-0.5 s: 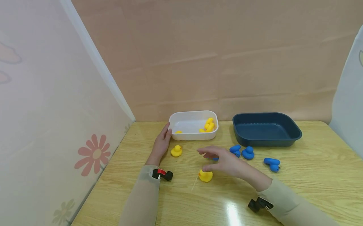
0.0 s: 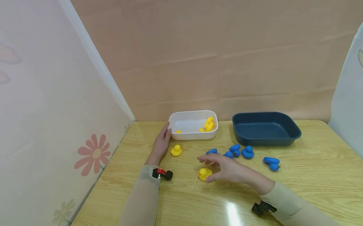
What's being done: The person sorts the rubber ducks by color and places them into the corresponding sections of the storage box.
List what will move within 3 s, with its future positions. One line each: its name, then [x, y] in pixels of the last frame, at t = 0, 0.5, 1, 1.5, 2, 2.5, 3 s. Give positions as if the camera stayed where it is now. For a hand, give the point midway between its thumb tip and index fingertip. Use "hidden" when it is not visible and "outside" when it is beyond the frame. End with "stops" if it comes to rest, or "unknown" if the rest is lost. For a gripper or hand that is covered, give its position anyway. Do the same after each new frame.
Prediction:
yellow rubber duck: [205, 175] [205, 175] [205, 175] [205, 176] [204, 176] [202, 168] hidden
right hand: [204, 170] [205, 175] [206, 176] [205, 177] [205, 176] [204, 167] unknown

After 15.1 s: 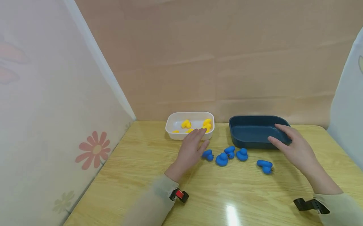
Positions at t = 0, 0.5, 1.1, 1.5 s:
left hand: [211, 136] [235, 139] [240, 141] unknown
right hand: [279, 131] [291, 131] [292, 133] unknown

